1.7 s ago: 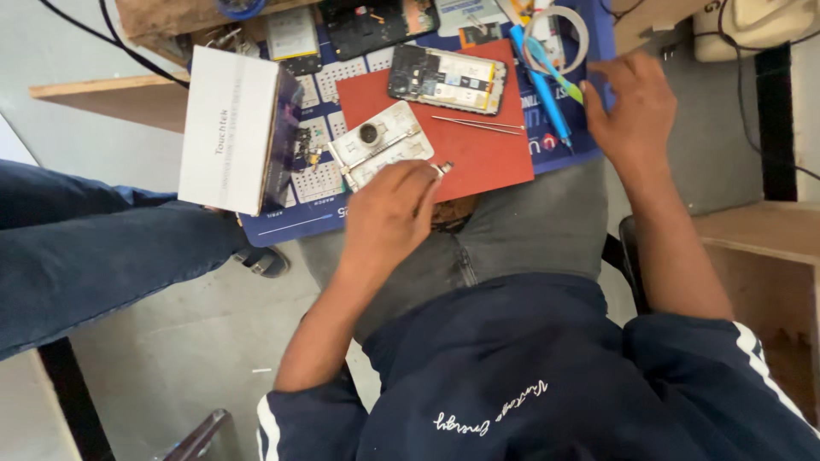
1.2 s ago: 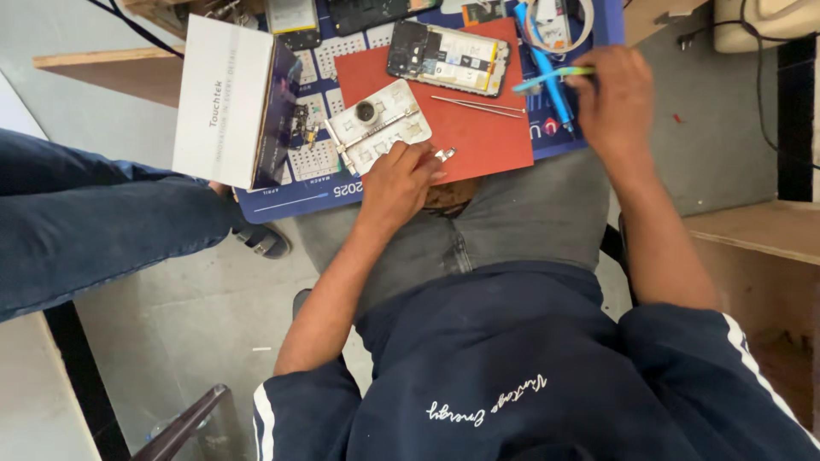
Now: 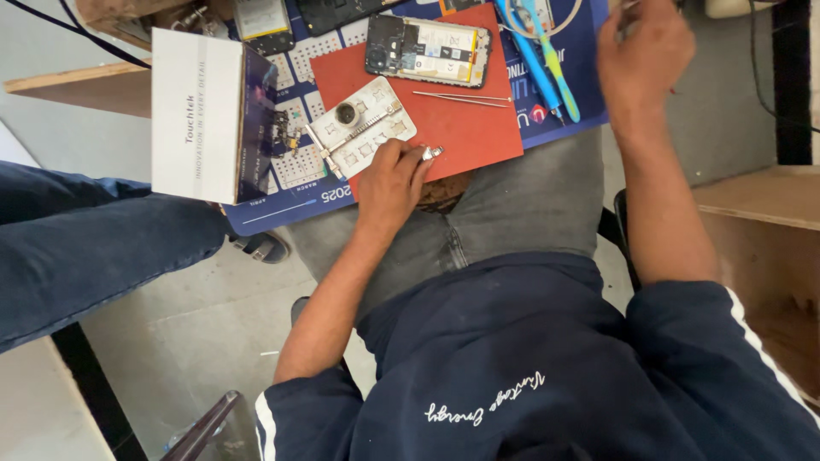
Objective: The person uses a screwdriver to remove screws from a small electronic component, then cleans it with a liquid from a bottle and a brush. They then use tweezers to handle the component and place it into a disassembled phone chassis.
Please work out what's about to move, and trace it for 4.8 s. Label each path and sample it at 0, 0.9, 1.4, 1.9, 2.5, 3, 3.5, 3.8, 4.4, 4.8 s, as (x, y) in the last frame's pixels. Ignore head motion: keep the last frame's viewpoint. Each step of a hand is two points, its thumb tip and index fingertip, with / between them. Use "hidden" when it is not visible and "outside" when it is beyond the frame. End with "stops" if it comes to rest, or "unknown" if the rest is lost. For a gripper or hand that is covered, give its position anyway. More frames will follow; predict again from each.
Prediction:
black cleaning brush: hidden (490, 169) (489, 161) (485, 130) (492, 108) (507, 93) (484, 123) (488, 124) (492, 114) (494, 103)
left hand: (431, 163)/(422, 149) (430, 189)/(424, 164) (425, 191)/(421, 158) (420, 190)/(418, 154) (419, 181)/(421, 157) (423, 162)/(425, 149) (429, 162)/(418, 156) (431, 161)/(420, 160) (436, 164)/(419, 163) (438, 165)/(419, 165)
right hand: (617, 11)/(625, 3) (475, 177)/(459, 153) (496, 169)/(463, 147) (488, 127)/(464, 127) (486, 120)/(465, 120) (505, 101)/(486, 99) (483, 128)/(459, 126) (489, 134)/(462, 130) (491, 125)/(462, 125) (486, 120)/(458, 121)

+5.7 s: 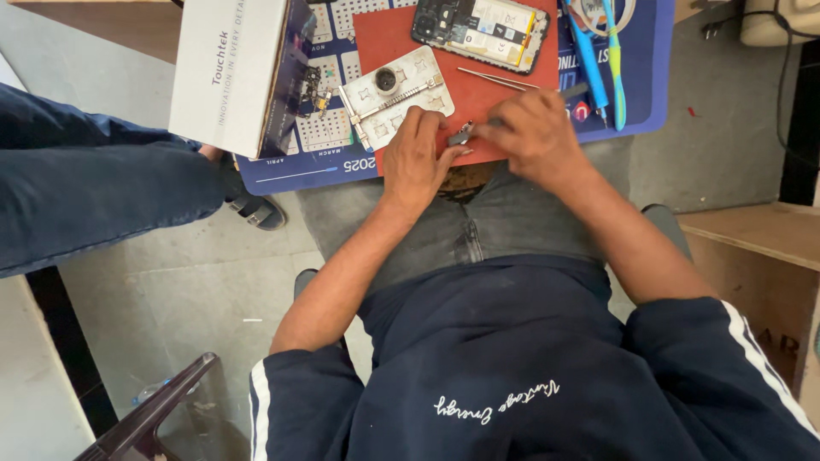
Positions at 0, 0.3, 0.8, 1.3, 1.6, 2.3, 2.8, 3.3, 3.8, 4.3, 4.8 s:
small circuit board: (464, 131) (461, 134) (462, 126) (450, 130) (452, 128) (457, 128) (455, 130) (457, 131) (461, 127) (449, 123) (464, 128)
black cleaning brush: (518, 114) (530, 99) (559, 88) (525, 112) (516, 120) (542, 104) (532, 115) (522, 138) (537, 139) (539, 129) (537, 129)
left hand: (468, 150)/(442, 126) (467, 149)/(445, 128) (459, 136)/(456, 130) (457, 152)/(445, 140) (457, 156)/(446, 148) (459, 150)/(447, 143) (459, 143)/(446, 141) (459, 145)/(446, 144) (465, 146)/(452, 142) (465, 139)/(447, 121) (463, 145)/(456, 127)
right hand: (510, 126)/(485, 119) (518, 117)/(495, 111) (531, 104)/(526, 88) (491, 128)/(486, 121) (487, 130)/(480, 124) (500, 126)/(488, 120) (497, 126)/(488, 119) (491, 130)/(484, 122) (500, 140)/(495, 132) (504, 125)/(500, 111) (503, 124)/(494, 108)

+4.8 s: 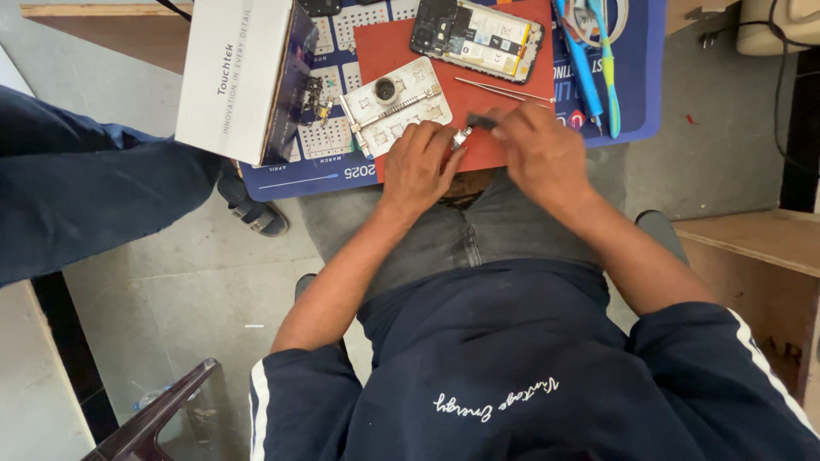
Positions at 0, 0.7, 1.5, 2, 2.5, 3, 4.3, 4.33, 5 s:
small circuit board: (461, 136) (468, 138) (457, 137) (454, 137) (454, 136) (455, 138) (465, 151) stops
black cleaning brush: (532, 136) (561, 126) (605, 79) (635, 46) stops
metal tweezers: (502, 91) (502, 91) (502, 91) (509, 97) (589, 62) (581, 62) (538, 120) (536, 121) (516, 124)
left hand: (460, 152)/(453, 135) (461, 150)/(452, 141) (443, 146)/(454, 135) (432, 148)/(450, 132) (440, 147)/(452, 134) (437, 155)/(453, 136) (461, 165)/(464, 143) (463, 166)/(467, 144) (463, 167)/(470, 145)
right hand: (499, 131)/(490, 116) (535, 123)/(517, 98) (579, 77)/(577, 47) (529, 101)/(532, 91) (554, 84)/(560, 76) (551, 83)/(558, 78) (506, 144)/(514, 127) (505, 146)/(512, 128) (492, 145)/(496, 130)

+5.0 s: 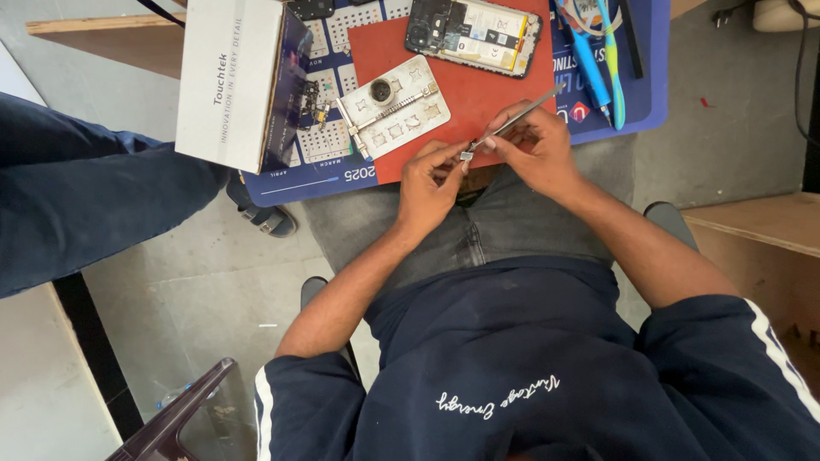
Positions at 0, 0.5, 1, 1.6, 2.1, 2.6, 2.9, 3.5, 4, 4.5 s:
small circuit board: (469, 151) (467, 160) (462, 167) (471, 159) stops
metal tweezers: (515, 119) (511, 120) (498, 156) (513, 133) (508, 139) (513, 129) (504, 138) stops
left hand: (464, 164)/(470, 142) (462, 168)/(472, 146) (454, 167)/(469, 152) (457, 167)/(463, 154) (454, 167)/(465, 156) (458, 162)/(467, 155) (456, 164)/(466, 159) (457, 158)/(463, 152) stops
right hand: (492, 140)/(496, 125) (487, 144)/(486, 136) (479, 168)/(476, 157) (486, 152)/(481, 147) (488, 155)/(485, 151) (490, 150)/(486, 149) (484, 157)/(479, 156) (484, 154)/(480, 150) (490, 150)/(486, 146) (481, 156)/(478, 152)

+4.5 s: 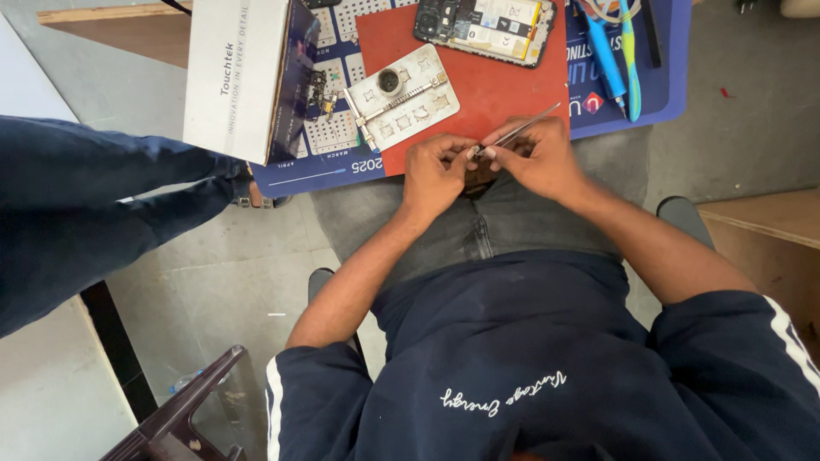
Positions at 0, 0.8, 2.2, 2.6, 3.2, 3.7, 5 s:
metal tweezers: (520, 128) (537, 122) (503, 142) (512, 136) (511, 142) (512, 139) (521, 130)
small silver connector: hidden hidden hidden (479, 155) (486, 144) (486, 146) (496, 140)
right hand: (491, 149)/(489, 145) (510, 136)/(507, 139) (499, 159)/(503, 151) (492, 152)/(493, 151) (490, 156)/(492, 154) (491, 155)/(493, 153) (505, 142)/(505, 139)

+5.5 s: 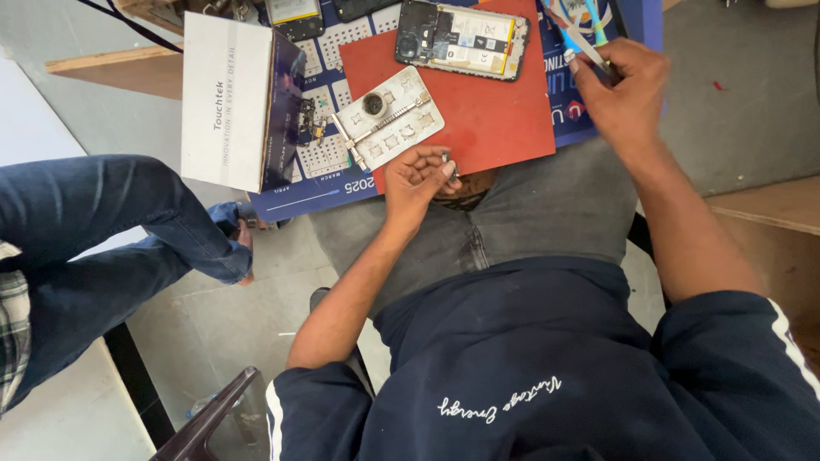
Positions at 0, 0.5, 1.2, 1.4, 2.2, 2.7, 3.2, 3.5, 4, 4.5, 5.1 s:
small circuit board: (448, 164) (454, 170) (450, 165) (450, 163) (445, 155) (421, 130) (423, 136) (421, 139) (423, 139) (434, 132) (445, 136)
black cleaning brush: (616, 17) (616, 17) (616, 17) (616, 17) (627, 38) (455, 152) (470, 145) (510, 103) (524, 106) (508, 109) (467, 160)
metal tweezers: (588, 50) (626, 34) (515, 100) stops
small silver connector: (569, 56) hidden hidden hidden hidden outside stops
left hand: (448, 166)/(447, 153) (443, 163)/(446, 163) (439, 162)/(436, 162) (439, 162)/(433, 162) (428, 154)/(429, 165) (406, 141)/(408, 151) (408, 141)/(410, 152) (407, 144)/(408, 145) (408, 140)/(413, 140) (429, 149)/(422, 133) (440, 154)/(439, 136)
right hand: (574, 65)/(583, 67) (590, 56)/(588, 30) (572, 78)/(574, 61) (605, 56)/(617, 40) (621, 54)/(620, 35) (512, 138)/(501, 133) (519, 137)/(500, 132) (544, 104)/(543, 102) (542, 97)/(538, 100) (526, 114)/(512, 96) (495, 152)/(461, 144)

